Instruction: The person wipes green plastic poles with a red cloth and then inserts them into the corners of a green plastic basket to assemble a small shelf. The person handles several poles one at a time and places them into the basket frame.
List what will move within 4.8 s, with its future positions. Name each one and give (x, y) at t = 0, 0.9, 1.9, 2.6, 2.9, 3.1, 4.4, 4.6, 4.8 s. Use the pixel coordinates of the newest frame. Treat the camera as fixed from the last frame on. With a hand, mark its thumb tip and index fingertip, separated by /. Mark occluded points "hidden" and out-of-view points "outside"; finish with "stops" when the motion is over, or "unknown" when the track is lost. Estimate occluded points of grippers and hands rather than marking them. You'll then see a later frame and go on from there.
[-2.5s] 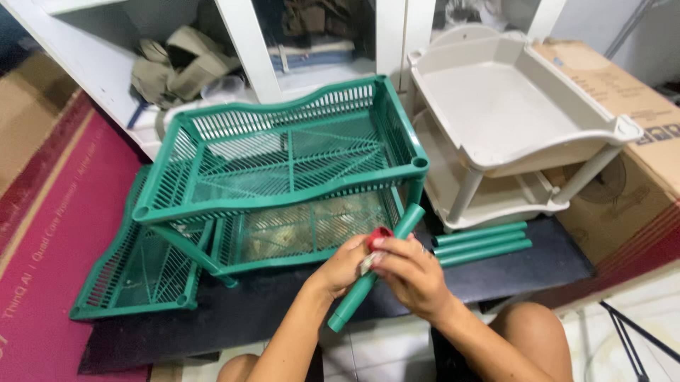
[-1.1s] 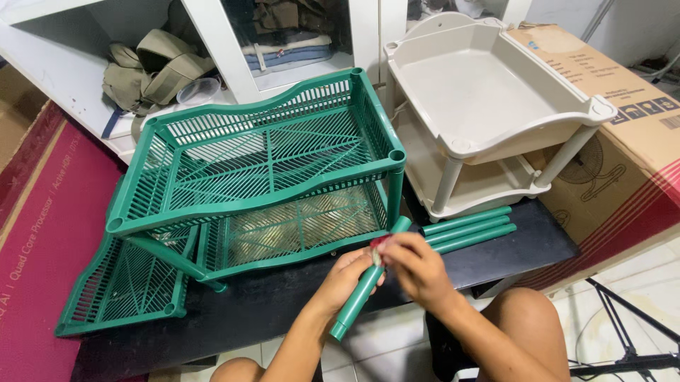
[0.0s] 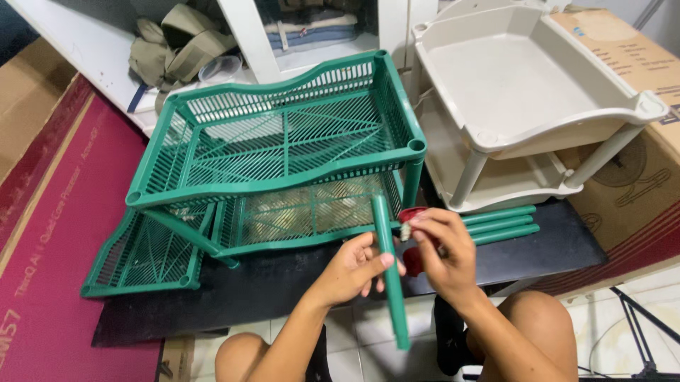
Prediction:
green plastic pole: (391, 272) (376, 258) (371, 258) (373, 256) (370, 262) (376, 258) (377, 244) (380, 242) (378, 237)
red cloth: (412, 236) (364, 271) (380, 241) (369, 260) (396, 223) (416, 219) (385, 232) (438, 247) (407, 217)
left hand: (390, 257)/(397, 246) (377, 237)/(398, 240) (364, 243)/(386, 236) (368, 241)/(388, 233) (370, 253)/(391, 245) (374, 260)/(388, 238) (383, 252)/(374, 239) (369, 244)/(373, 236) (353, 237)/(366, 232)
right hand: (415, 232)/(413, 222) (375, 295)/(363, 289) (387, 256)/(376, 247) (376, 278)/(363, 270) (398, 240)/(393, 230) (418, 218)/(416, 207) (400, 250)/(397, 236) (384, 255)/(379, 240) (402, 236)/(399, 221)

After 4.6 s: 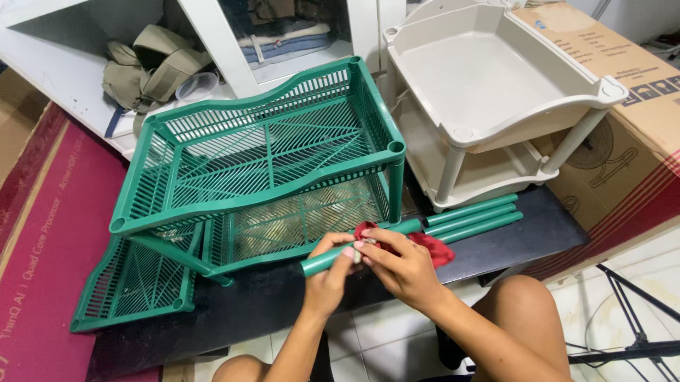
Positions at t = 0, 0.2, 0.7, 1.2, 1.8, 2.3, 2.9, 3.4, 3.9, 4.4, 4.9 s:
green plastic pole: (362, 246) (360, 241) (357, 233) (372, 230) (374, 229) (376, 230) (379, 232) (377, 232) (372, 231) (388, 237) (380, 226)
red cloth: (416, 244) (385, 218) (427, 231) (384, 268) (394, 215) (386, 237) (389, 296) (381, 239) (402, 221) (379, 281) (414, 225)
left hand: (352, 250)/(355, 241) (335, 244)/(348, 238) (332, 236)/(342, 232) (340, 243)/(352, 240) (344, 247)/(358, 235) (336, 246)/(359, 236) (338, 247)/(361, 238) (341, 246)/(361, 236) (331, 248)/(351, 239) (341, 252)/(348, 256) (343, 249)/(347, 245)
right hand: (367, 258)/(360, 244) (383, 238)/(378, 223) (453, 194)/(446, 188) (383, 253)/(366, 247) (400, 225)/(392, 211) (395, 233)/(382, 218) (380, 257)/(364, 248) (395, 242)/(383, 227) (413, 216)/(403, 199) (378, 260)/(365, 242) (422, 216)/(412, 196)

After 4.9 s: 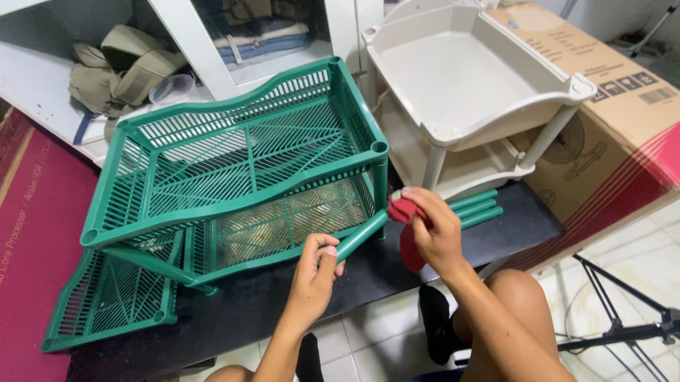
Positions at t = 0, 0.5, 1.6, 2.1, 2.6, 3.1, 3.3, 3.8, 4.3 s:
green plastic pole: (372, 226) (386, 237) (374, 229) (386, 220) (374, 232) (394, 222) (394, 225) (375, 229) (380, 239)
red cloth: (406, 224) (365, 277) (384, 244) (351, 269) (407, 219) (365, 284) (363, 280) (416, 229) (361, 281)
left hand: (334, 249)/(338, 245) (332, 247)/(347, 258) (330, 252)/(333, 264) (339, 254)/(355, 253) (338, 253)/(350, 259) (356, 269)/(347, 246) (351, 274)/(345, 253) (345, 264)/(330, 249) (344, 248)/(336, 247)
right hand: (413, 215)/(404, 195) (378, 259)/(361, 254) (401, 229)/(386, 216) (368, 263)/(355, 250) (425, 207)/(418, 190) (370, 266)/(353, 250) (370, 265)/(356, 249) (425, 202)/(416, 187) (372, 260)/(352, 242)

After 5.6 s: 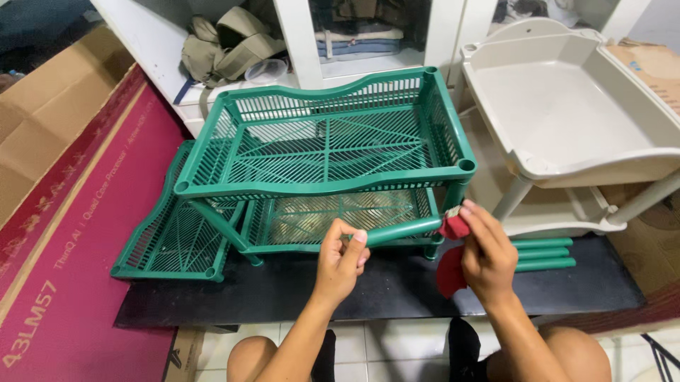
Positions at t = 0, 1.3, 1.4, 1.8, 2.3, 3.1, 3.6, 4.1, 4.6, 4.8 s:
green plastic pole: (404, 230) (416, 218) (430, 223) (423, 224) (409, 219) (405, 225) (429, 222) (427, 225) (445, 241) (428, 235)
red cloth: (453, 248) (420, 241) (387, 253) (406, 247) (458, 225) (466, 232) (417, 253) (434, 256) (435, 269) (486, 248)
left hand: (362, 233)/(357, 239) (367, 233)/(361, 233) (377, 239)/(370, 236) (377, 238)/(372, 236) (370, 238)/(362, 231) (360, 244)/(353, 236) (378, 244)/(373, 232) (378, 243)/(375, 245) (382, 244)/(375, 262) (372, 243)/(370, 260)
right hand: (473, 229)/(466, 209) (439, 239)/(426, 215) (406, 252)/(392, 231) (420, 239)/(408, 220) (472, 212)/(467, 193) (483, 215)/(477, 192) (425, 239)/(415, 220) (454, 253)/(445, 232) (452, 261)/(438, 250) (505, 224)/(500, 209)

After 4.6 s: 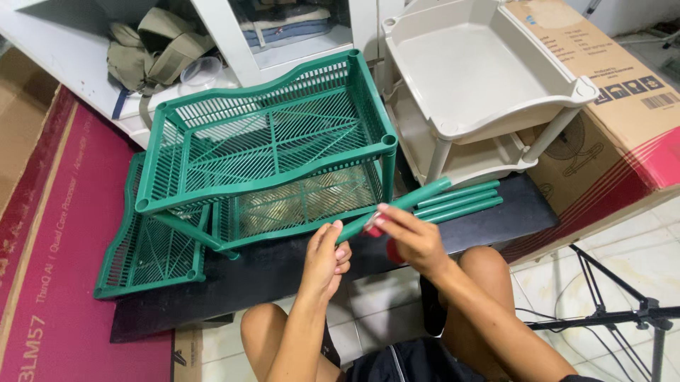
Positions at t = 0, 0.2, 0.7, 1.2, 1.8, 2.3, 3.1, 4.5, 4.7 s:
green plastic pole: (390, 211) (376, 208) (402, 201) (387, 202) (381, 214) (369, 210) (374, 213) (383, 237) (381, 227)
red cloth: (382, 236) (420, 212) (378, 248) (394, 195) (367, 226) (419, 200) (420, 203) (425, 199) (453, 199)
left hand: (338, 222)/(335, 238) (329, 223)/(330, 238) (358, 237)/(352, 229) (352, 231)/(342, 220) (335, 231)/(335, 214) (317, 228)/(332, 229) (330, 236)/(350, 227) (349, 261)/(366, 246) (359, 266)/(361, 250)
right hand: (397, 226)/(382, 220) (433, 190)/(426, 178) (380, 233)/(369, 214) (407, 198)/(398, 187) (380, 226)/(367, 208) (427, 197)/(421, 178) (439, 194)/(432, 183) (429, 204)/(423, 188) (441, 205)/(440, 192)

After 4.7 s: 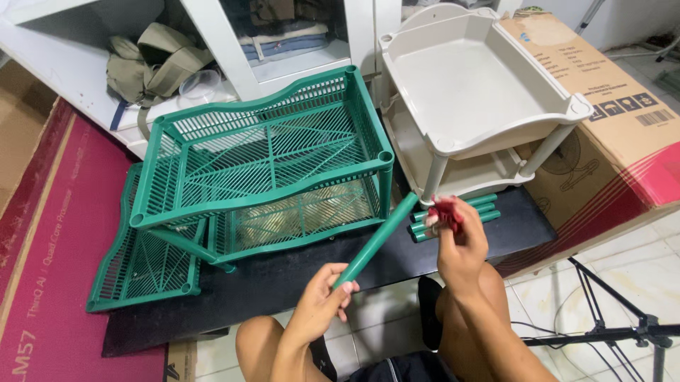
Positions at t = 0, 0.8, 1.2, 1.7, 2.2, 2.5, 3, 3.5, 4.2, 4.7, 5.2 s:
green plastic pole: (375, 242) (370, 246) (375, 241) (361, 247) (403, 240) (389, 249) (372, 245) (411, 252) (370, 251) (374, 253) (358, 249)
red cloth: (446, 215) (410, 222) (345, 262) (385, 234) (378, 250) (406, 231) (452, 214) (384, 270) (442, 232) (373, 268) (425, 231)
left hand: (353, 282)/(355, 265) (334, 275)/(330, 258) (326, 250)/(332, 262) (314, 256)/(315, 276) (362, 278)/(355, 267) (350, 282)/(344, 269) (321, 274)/(326, 268) (352, 272)/(364, 286) (330, 280)/(327, 277) (345, 282)/(336, 268) (317, 275)/(314, 272)
right hand: (435, 221)/(433, 208) (416, 224)/(408, 210) (352, 282)/(337, 255) (394, 243)/(382, 223) (373, 265)/(360, 258) (399, 238)/(390, 234) (442, 216)/(436, 210) (366, 281)/(365, 275) (409, 236)/(418, 216) (366, 272)/(360, 247) (413, 218)/(415, 216)

